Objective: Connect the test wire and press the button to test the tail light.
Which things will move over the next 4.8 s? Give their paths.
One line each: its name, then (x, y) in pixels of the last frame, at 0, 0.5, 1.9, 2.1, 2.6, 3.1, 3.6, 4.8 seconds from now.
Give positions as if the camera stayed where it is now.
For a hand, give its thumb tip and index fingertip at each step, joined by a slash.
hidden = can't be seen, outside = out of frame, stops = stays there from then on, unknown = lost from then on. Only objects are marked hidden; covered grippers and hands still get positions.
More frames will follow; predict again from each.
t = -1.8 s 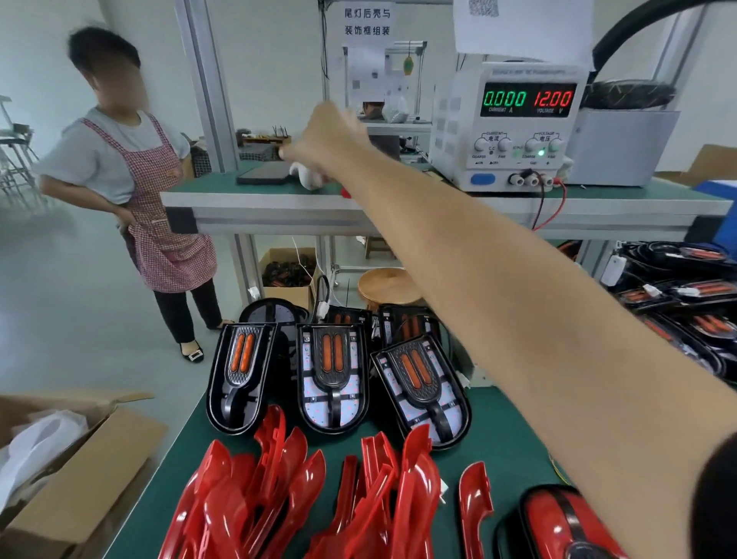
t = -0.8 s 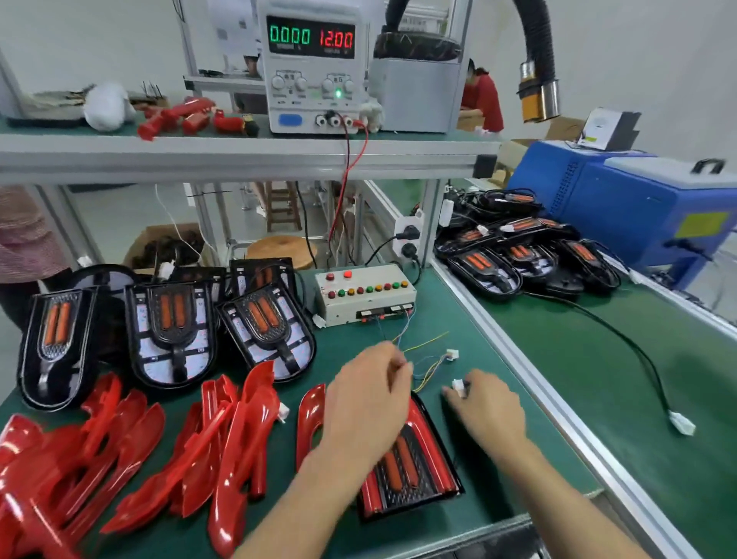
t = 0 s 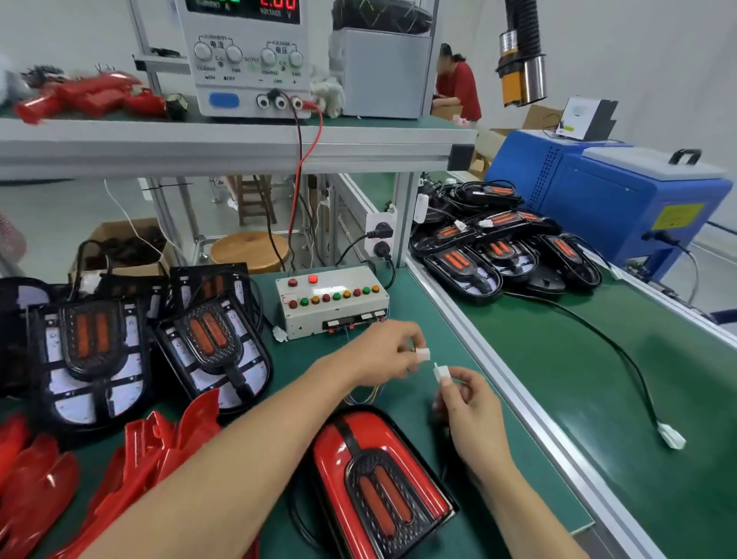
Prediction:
red and black tail light with cable: (379, 482) (379, 482) (379, 482) (379, 482) (379, 482) (379, 482) (379, 482) (374, 392)
colored test wires with white plug: (423, 355) (419, 364) (408, 389) (406, 396) (403, 405) (401, 403) (400, 395) (328, 369)
left hand: (425, 356)/(421, 356) (422, 364)/(429, 362) (409, 389)/(402, 379) (405, 397)/(395, 386) (399, 403)/(388, 395) (392, 404)/(383, 397) (304, 328)/(305, 319) (294, 331)/(299, 308)
right hand: (443, 376)/(439, 374) (444, 377)/(427, 399) (417, 402)/(410, 419) (414, 405)/(405, 421) (410, 409)/(400, 427) (407, 408)/(399, 430) (409, 414)/(412, 392) (411, 433)/(390, 437)

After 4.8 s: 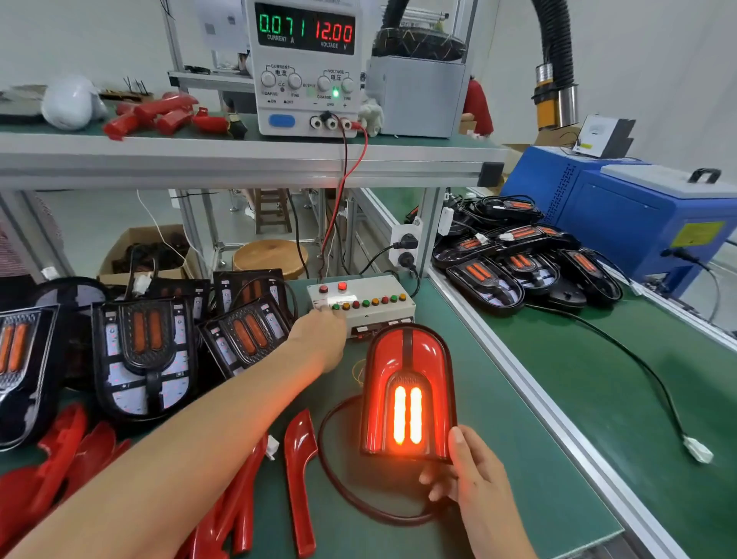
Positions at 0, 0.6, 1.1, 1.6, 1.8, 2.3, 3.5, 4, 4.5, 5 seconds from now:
red and black tail light with cable: (408, 394) (413, 395) (416, 393) (416, 392) (417, 394) (426, 391) (416, 417) (400, 464) stops
colored test wires with white plug: (359, 371) (359, 371) (359, 371) (359, 371) (359, 371) (359, 371) (359, 371) (359, 371) (449, 389) (452, 396)
left hand: (328, 335)/(332, 313) (337, 348)/(342, 300) (337, 335)/(343, 305) (333, 333)/(346, 302) (339, 332)/(344, 304) (383, 328)/(393, 291) (414, 315)/(411, 334) (444, 395)/(453, 373) (448, 397)/(448, 388) (455, 398)/(445, 386)
right hand: (448, 434)/(425, 437) (455, 433)/(427, 434) (458, 436)/(432, 436) (456, 434)/(432, 437) (459, 435)/(432, 437) (466, 434)/(436, 438) (456, 439)/(436, 462) (445, 442)/(446, 485) (455, 416)/(458, 414) (455, 404)/(440, 422)

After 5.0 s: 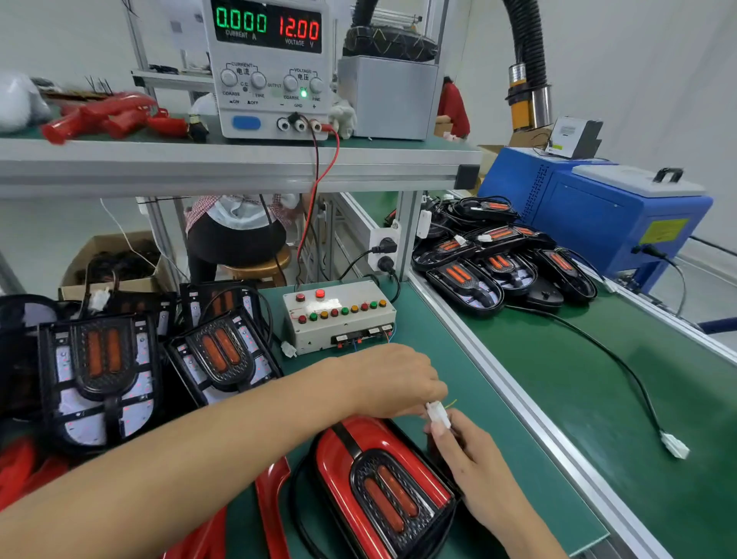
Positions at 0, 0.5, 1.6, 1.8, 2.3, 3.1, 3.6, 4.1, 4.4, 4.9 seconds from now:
colored test wires with white plug: (434, 407) (433, 417) (428, 420) (428, 416) (430, 427) stops
left hand: (437, 409)/(427, 396) (430, 413)/(426, 404) (426, 414)/(417, 401) (425, 418)/(416, 398) (421, 409)/(412, 403) (410, 369)/(408, 352) (349, 332)/(367, 331) (354, 329)/(356, 331) (356, 329)/(360, 327) (358, 331)/(363, 326)
right hand: (437, 416)/(423, 434) (445, 424)/(418, 436) (434, 428)/(416, 445) (434, 428)/(415, 445) (432, 432)/(445, 465) (461, 440)/(445, 437) (436, 492)/(431, 497) (455, 487)/(434, 485) (456, 490)/(434, 490) (455, 487)/(434, 484)

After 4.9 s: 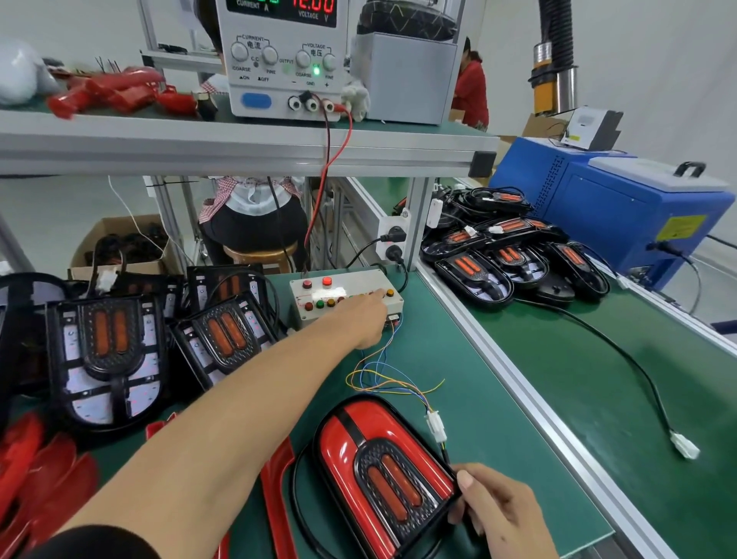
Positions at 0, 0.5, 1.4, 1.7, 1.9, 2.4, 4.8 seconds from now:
colored test wires with white plug: (433, 417) (433, 417) (433, 413) (448, 402) (440, 415) (447, 422) (436, 431)
left hand: (365, 320)/(369, 315) (362, 320)/(366, 323) (421, 406)/(441, 378) (440, 407)/(452, 394) (435, 415)/(436, 406) (434, 416)/(439, 407) (433, 421)/(419, 405)
right hand: (460, 480)/(439, 476) (452, 473)/(440, 477) (430, 425)/(448, 447) (447, 414)/(440, 424) (443, 425)/(445, 455) (448, 430)/(447, 462) (441, 438)/(458, 469)

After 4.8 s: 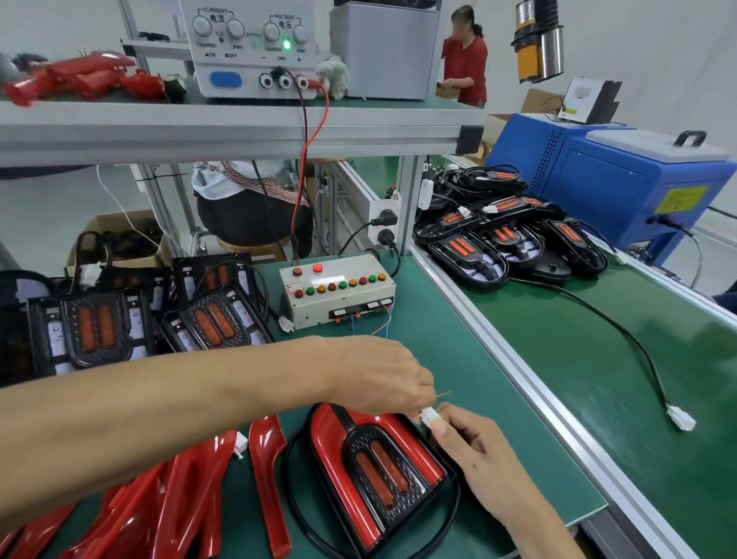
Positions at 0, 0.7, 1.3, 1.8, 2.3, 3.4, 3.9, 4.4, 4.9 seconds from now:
red and black tail light with cable: (378, 467) (378, 467) (378, 467) (381, 452) (375, 423) hidden hidden hidden (388, 407)
colored test wires with white plug: (427, 413) (424, 391) (452, 421) (463, 416) stops
left hand: (423, 403)/(410, 387) (412, 382)/(413, 375) (331, 478)/(312, 484) (336, 444)/(319, 393) (319, 430)/(330, 382) unknown
right hand: (430, 419)/(449, 449) (428, 400)/(432, 431) (446, 431)/(474, 461) (479, 427)/(484, 419) (427, 452)/(415, 444) unknown

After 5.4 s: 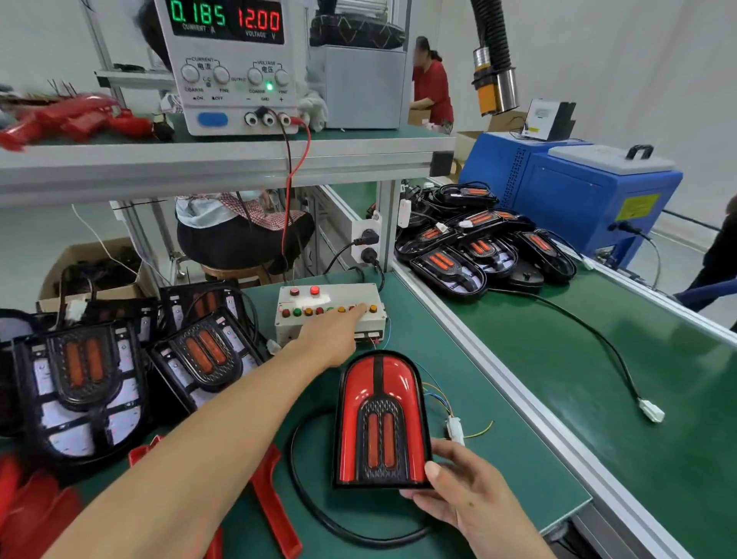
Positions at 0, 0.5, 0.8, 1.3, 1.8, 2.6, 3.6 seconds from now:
red and black tail light with cable: (381, 423) (379, 426) (375, 435) (380, 448) (380, 448) (380, 448) (388, 432)
colored test wires with white plug: (454, 424) (454, 424) (454, 424) (457, 425) (459, 420) (454, 409) (472, 428)
left hand: (339, 332)/(364, 300) (332, 335)/(367, 301) (362, 316)/(371, 312) (456, 400)/(472, 393) (455, 401)/(453, 410) (446, 390)/(438, 396) (330, 397)/(348, 434)
right hand: (418, 467)/(415, 449) (422, 471)/(413, 453) (419, 464)/(408, 447) (462, 435)/(470, 463) (463, 423)/(469, 441) (457, 435)/(464, 453) (444, 450)/(427, 471)

